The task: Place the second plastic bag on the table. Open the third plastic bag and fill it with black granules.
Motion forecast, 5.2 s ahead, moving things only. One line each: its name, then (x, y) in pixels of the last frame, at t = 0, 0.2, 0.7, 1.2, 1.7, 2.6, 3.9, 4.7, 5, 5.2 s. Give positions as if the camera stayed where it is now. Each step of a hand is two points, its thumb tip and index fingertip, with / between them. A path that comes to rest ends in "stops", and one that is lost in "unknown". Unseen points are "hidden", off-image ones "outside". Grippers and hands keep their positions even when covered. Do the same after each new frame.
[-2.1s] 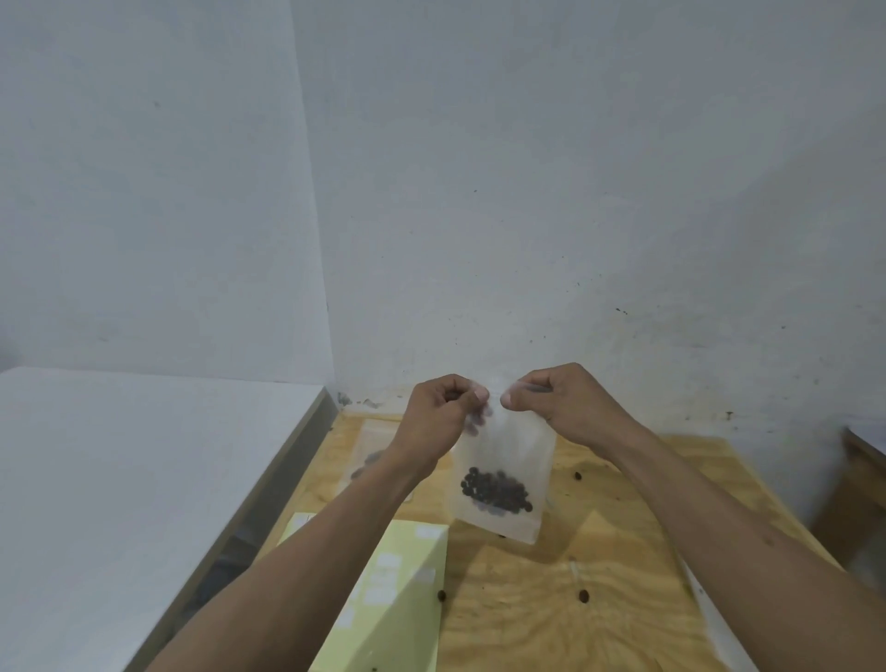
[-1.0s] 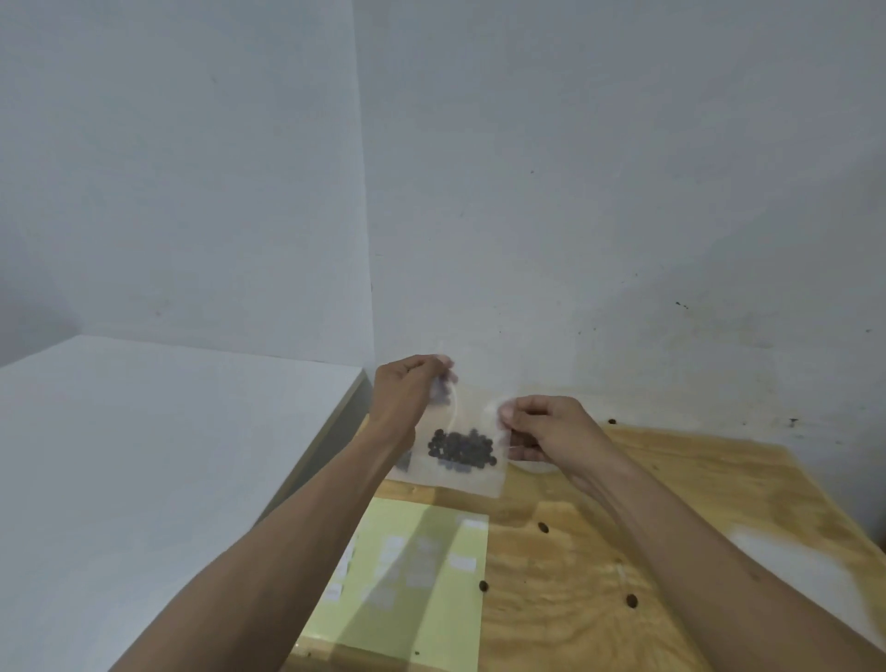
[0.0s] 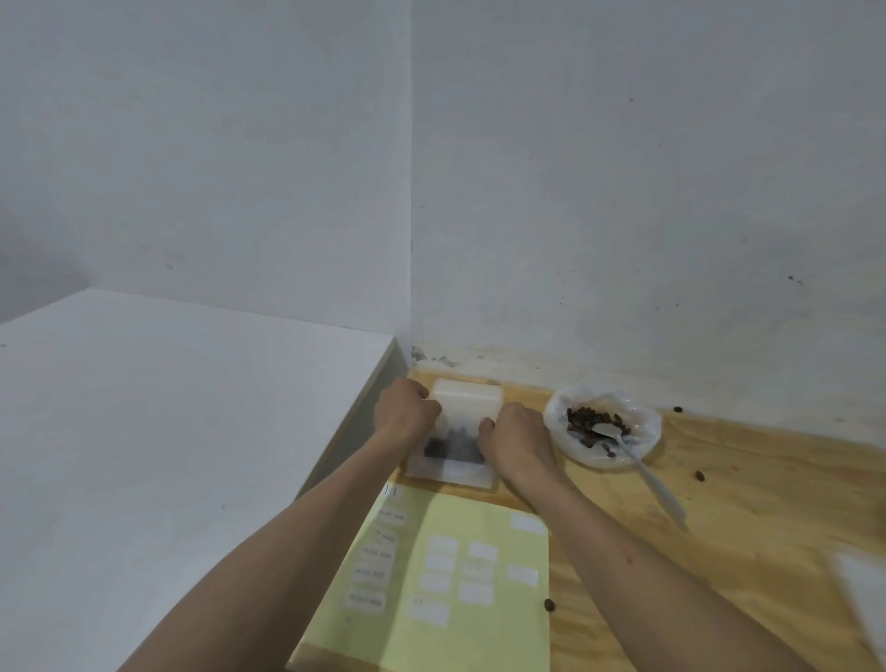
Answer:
translucent plastic zip bag: hidden hidden outside outside outside (686, 509) (634, 509) (621, 480) (534, 452) (527, 448)
left hand: (430, 408)/(429, 407) (439, 388)/(429, 374) (759, 459)/(744, 441) outside/(856, 610) outside/(853, 569) (668, 409)/(664, 421) (630, 416)/(633, 392) (693, 509)/(653, 433) (597, 450)/(558, 388) (581, 438)/(534, 385)
right hand: (493, 419)/(497, 434) (508, 411)/(520, 434) outside outside outside (705, 430)/(695, 394) (667, 441)/(671, 449) (656, 456)/(644, 443) (667, 428)/(663, 424) (667, 530)/(672, 488)

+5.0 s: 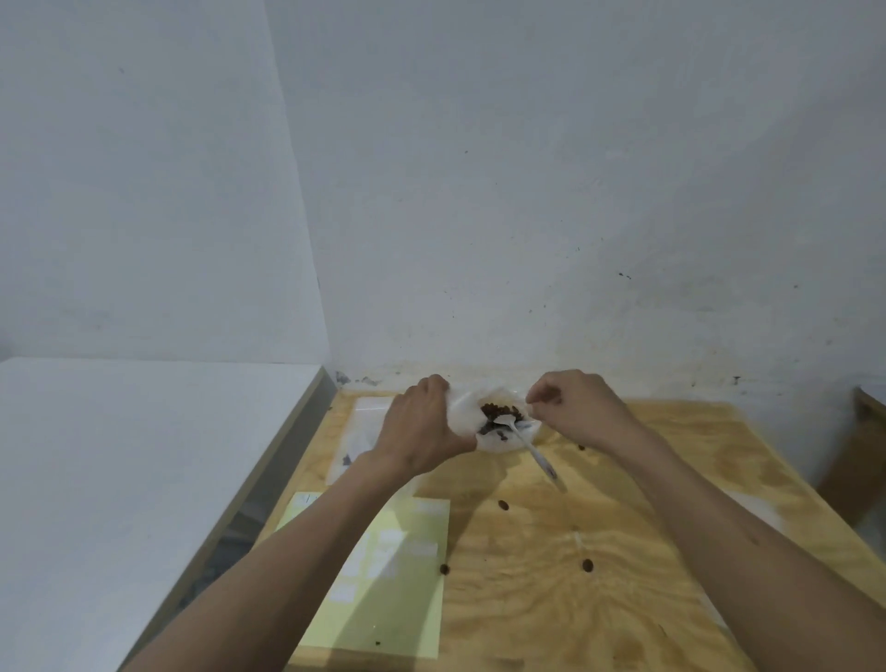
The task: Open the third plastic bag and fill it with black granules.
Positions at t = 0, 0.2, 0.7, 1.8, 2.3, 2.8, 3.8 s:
translucent plastic zip bag: (422, 441) (422, 440) (434, 446) (442, 443) (440, 446) (431, 444) (450, 446)
metal spoon: (530, 448) (530, 448) (536, 415) (538, 369) (554, 369) (532, 410) (553, 366)
left hand: (477, 432)/(446, 386) (468, 425)/(430, 387) (480, 418)/(446, 397) (503, 402)/(459, 371) (502, 402)/(460, 373) (488, 384)/(450, 382) (510, 393)/(475, 378)
right hand: (528, 405)/(527, 402) (541, 491)/(548, 456) (551, 395)/(561, 429) (569, 350)/(567, 376) (581, 351)/(584, 377) (549, 393)/(557, 422) (594, 350)/(594, 381)

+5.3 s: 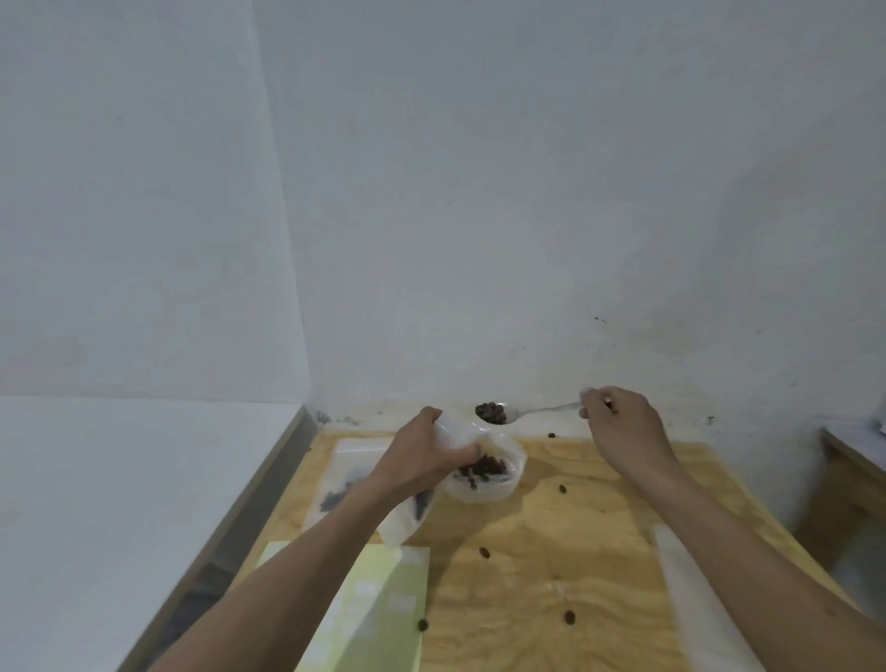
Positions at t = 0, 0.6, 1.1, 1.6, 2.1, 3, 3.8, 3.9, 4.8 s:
translucent plastic zip bag: (421, 492) (437, 492) (426, 495) (420, 475) (443, 466) (493, 477) (479, 476) (473, 473) (385, 456)
metal spoon: (541, 409) (556, 415) (538, 410) (520, 469) (517, 510) stops
left hand: (483, 445)/(448, 422) (499, 439)/(462, 419) (490, 441)/(452, 416) (473, 411)/(411, 390) (421, 400)/(431, 403) (476, 411)/(480, 421) (461, 414)/(459, 418) (456, 412)/(453, 415) (346, 455)/(344, 453)
right hand: (589, 387)/(580, 415) (609, 399)/(601, 432) (580, 388)/(576, 421) (536, 499)/(535, 490) (506, 435)/(504, 422) (493, 419)/(493, 421) (497, 417)/(500, 419) (497, 417)/(498, 422) (420, 457)/(425, 466)

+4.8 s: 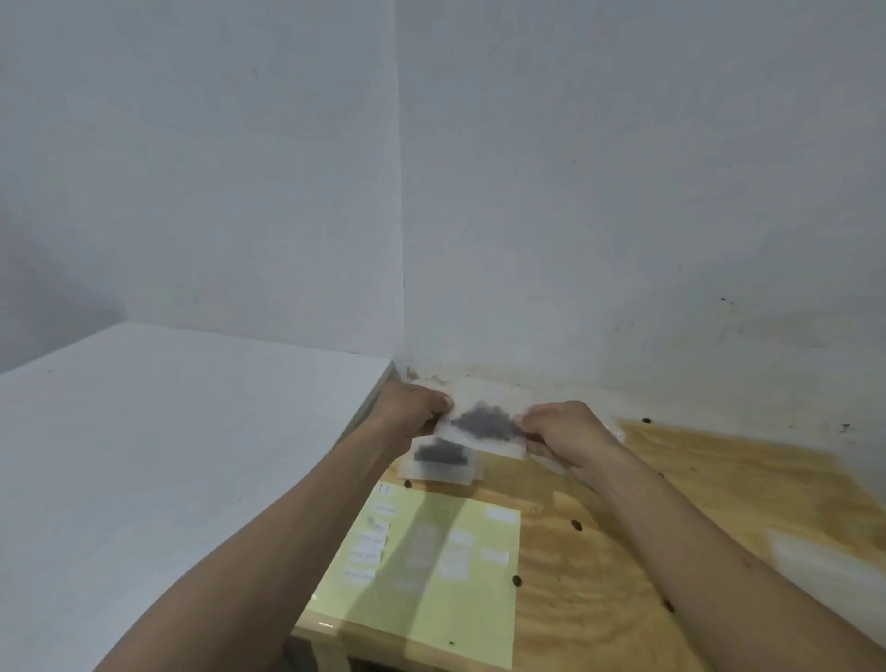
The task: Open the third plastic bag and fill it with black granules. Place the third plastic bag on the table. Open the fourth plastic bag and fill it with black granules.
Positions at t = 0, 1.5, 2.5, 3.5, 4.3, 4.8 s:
translucent plastic zip bag: (485, 417) (447, 433) stops
translucent plastic zip bag: hidden (856, 602) outside (603, 482) (589, 486) (585, 482)
left hand: (447, 411)/(446, 409) (495, 396)/(492, 390) (799, 597)/(811, 596) (596, 398)/(594, 411) (602, 416)/(596, 424) (607, 415)/(605, 406)
right hand: (519, 423)/(525, 432) (565, 415)/(561, 402) outside (640, 417)/(627, 385) (613, 438)/(627, 441) (631, 445)/(624, 454)

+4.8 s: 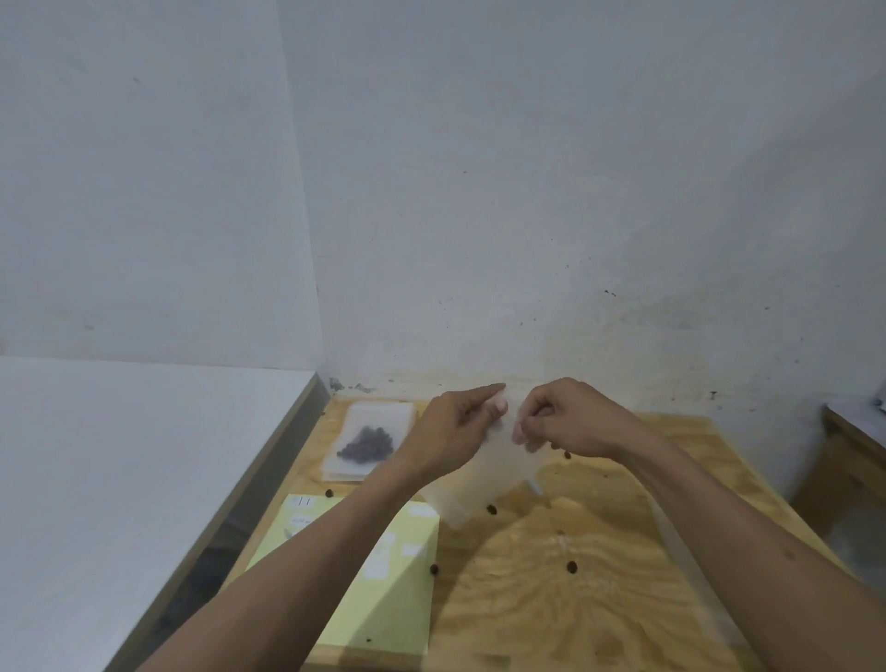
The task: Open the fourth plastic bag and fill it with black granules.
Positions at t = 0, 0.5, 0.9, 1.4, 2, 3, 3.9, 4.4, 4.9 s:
translucent plastic zip bag: (482, 464) (482, 449) (480, 453) (459, 438) (423, 457) (459, 434) (460, 430) (464, 432) (444, 451)
metal spoon: (527, 475) (527, 475) (527, 475) (527, 475) (517, 438) (530, 436) (540, 416) (540, 434) (543, 409)
left hand: (504, 402)/(505, 395) (522, 489)/(494, 387) (510, 487)/(499, 416) (495, 441)/(470, 407) (476, 409)/(443, 405) (509, 383)/(468, 398) (495, 378)/(466, 399) (506, 383)/(467, 394) (495, 408)/(467, 401)
right hand: (526, 427)/(520, 436) (513, 433)/(494, 421) (493, 456)/(491, 451) (492, 414)/(485, 425) (539, 447)/(536, 447) (547, 434)/(545, 460) (563, 409)/(551, 435) (571, 426)/(556, 447) (588, 407)/(569, 419)

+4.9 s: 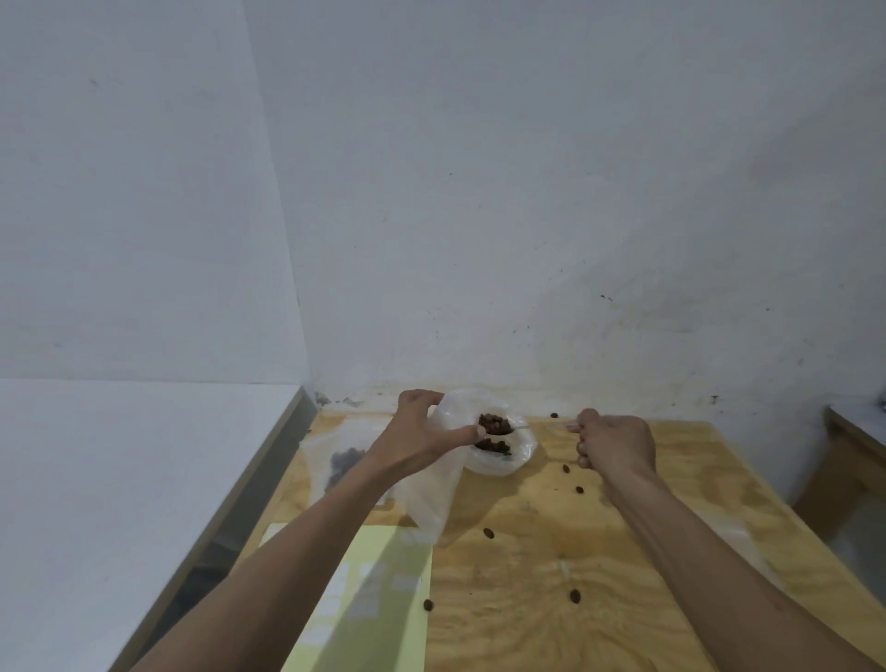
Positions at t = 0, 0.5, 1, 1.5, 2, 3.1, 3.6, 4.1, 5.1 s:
translucent plastic zip bag: (435, 477) (435, 484) (435, 485) (461, 467) (436, 482) (442, 480) (435, 478) (440, 485) (443, 457)
metal spoon: (540, 424) (529, 399) (542, 399) (540, 448) (552, 412) (534, 429) (541, 433) (546, 379) (510, 486)
left hand: (489, 427)/(459, 417) (490, 445)/(453, 408) (485, 429)/(452, 427) (508, 414)/(467, 414) (483, 430)/(460, 424) (487, 428)/(454, 429) (480, 423)/(445, 427) (487, 439)/(446, 406) (483, 403)/(430, 387)
right hand: (588, 421)/(568, 434) (576, 379)/(561, 398) (553, 385)/(552, 404) (571, 440)/(556, 465) (605, 405)/(588, 430) (548, 429)/(553, 449) (590, 424)/(574, 457) (605, 359)/(583, 384) (530, 514)/(509, 491)

